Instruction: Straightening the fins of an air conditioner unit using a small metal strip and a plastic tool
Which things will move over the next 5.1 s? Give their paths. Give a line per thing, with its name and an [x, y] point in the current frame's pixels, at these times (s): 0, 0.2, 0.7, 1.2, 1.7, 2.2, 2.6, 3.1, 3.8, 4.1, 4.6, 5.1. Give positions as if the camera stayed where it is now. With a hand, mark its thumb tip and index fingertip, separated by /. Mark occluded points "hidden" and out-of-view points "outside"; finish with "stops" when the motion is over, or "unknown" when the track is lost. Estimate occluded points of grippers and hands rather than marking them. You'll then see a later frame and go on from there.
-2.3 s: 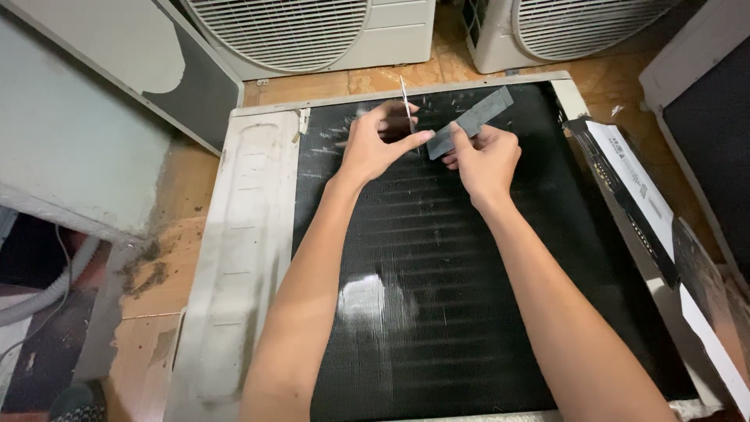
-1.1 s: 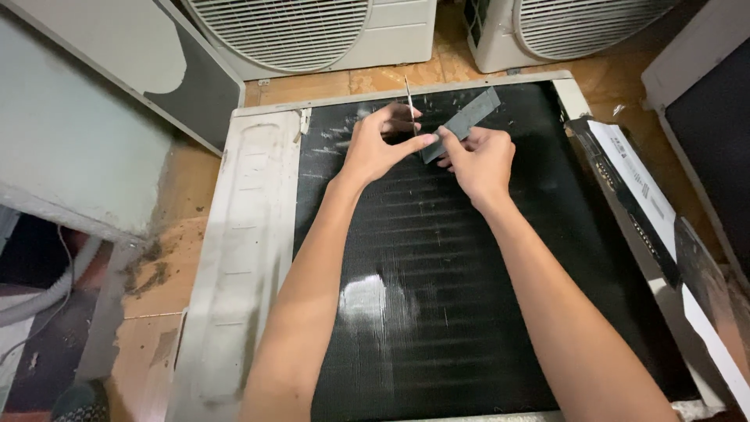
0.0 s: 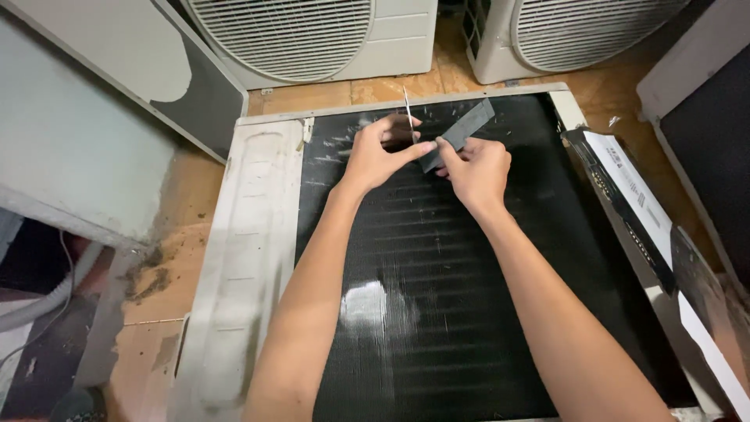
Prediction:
gray metal strip: [456, 135] [457, 133] [455, 131] [456, 134] [464, 131] [462, 135] [456, 130] [454, 124] [455, 129] [455, 129] [436, 123] [465, 122]
right hand: [442, 143]/[456, 175] [434, 143]/[452, 174] [437, 144]/[444, 169] [443, 142]/[444, 169] [451, 136]/[448, 152] [446, 142]/[453, 169] [440, 144]/[445, 167] [435, 140]/[448, 169] [438, 141]/[446, 167] [440, 140]/[446, 167] [431, 138]/[443, 165] [448, 126]/[452, 149]

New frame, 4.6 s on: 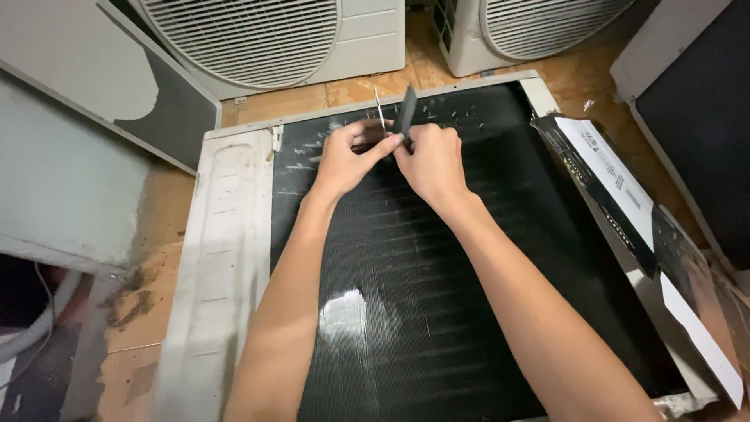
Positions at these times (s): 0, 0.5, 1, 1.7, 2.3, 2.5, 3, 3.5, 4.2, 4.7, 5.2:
gray metal strip: [404, 122] [433, 119] [446, 124] stops
left hand: [402, 142]/[394, 124] [401, 143]/[392, 125] [400, 152]/[391, 123] [394, 150]/[383, 112] [392, 148]/[382, 114] [390, 148]/[383, 115] [394, 151]/[387, 116] [394, 143]/[386, 115] [393, 155]/[387, 121] [395, 159]/[386, 126] [390, 152]/[383, 121]
right hand: [401, 138]/[416, 163] [416, 124]/[422, 147] [426, 134]/[435, 161] [423, 131]/[429, 159] [425, 131]/[429, 159] [424, 133]/[430, 160] [427, 132]/[429, 159] [423, 135]/[428, 162] [428, 133]/[428, 157] stops

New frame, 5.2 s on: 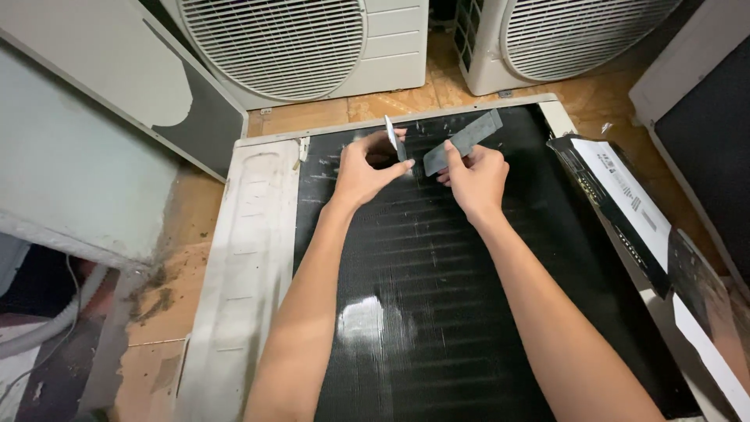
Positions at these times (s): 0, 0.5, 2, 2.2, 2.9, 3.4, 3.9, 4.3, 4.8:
gray metal strip: [462, 142] [462, 142] [461, 143] [462, 143] [462, 144] [462, 143] [448, 150] [448, 150] [439, 149]
right hand: [447, 149]/[449, 174] [447, 147]/[449, 174] [446, 148]/[448, 174] [449, 148]/[449, 172] [447, 149]/[450, 175] [448, 149]/[449, 172] [432, 160]/[439, 185] [430, 162]/[446, 190] [432, 158]/[443, 192]

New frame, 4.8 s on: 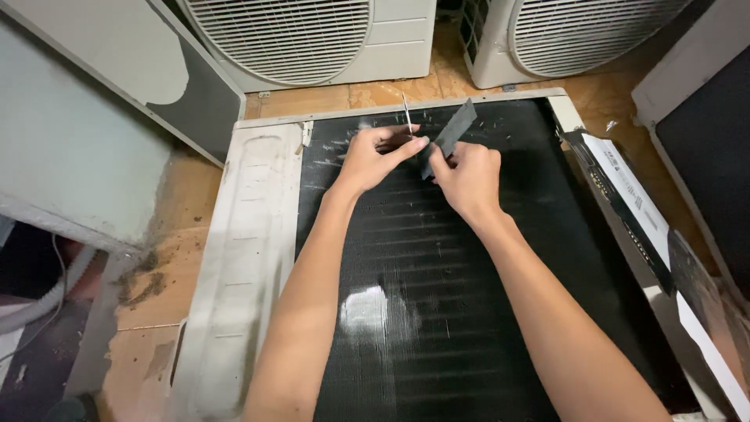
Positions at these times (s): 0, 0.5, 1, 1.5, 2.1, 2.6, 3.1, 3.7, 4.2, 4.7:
gray metal strip: [449, 137] [445, 135] [464, 127] [456, 125] [475, 134] [461, 143] stops
right hand: [440, 147]/[450, 181] [441, 144]/[449, 181] [447, 134]/[449, 159] [432, 133]/[449, 162] [458, 139]/[468, 151] [443, 151]/[451, 163] stops

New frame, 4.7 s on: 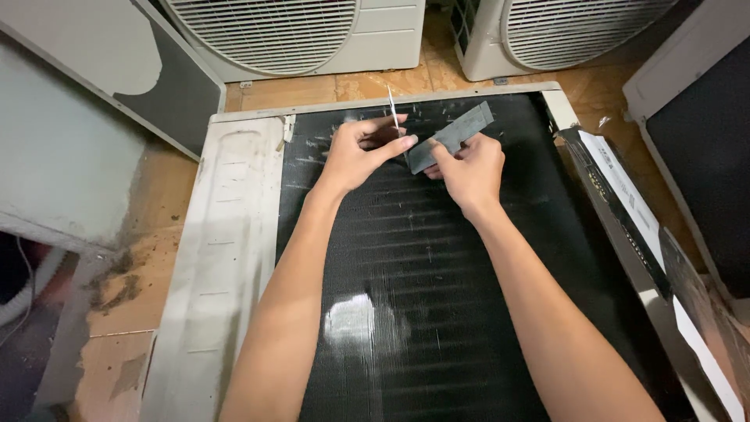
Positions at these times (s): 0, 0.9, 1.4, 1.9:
gray metal strip: [450, 137] [443, 115] [433, 103] [420, 94]
right hand: [432, 144]/[441, 159] [424, 123]/[444, 145] [420, 117]/[436, 136] [413, 118]/[422, 110]

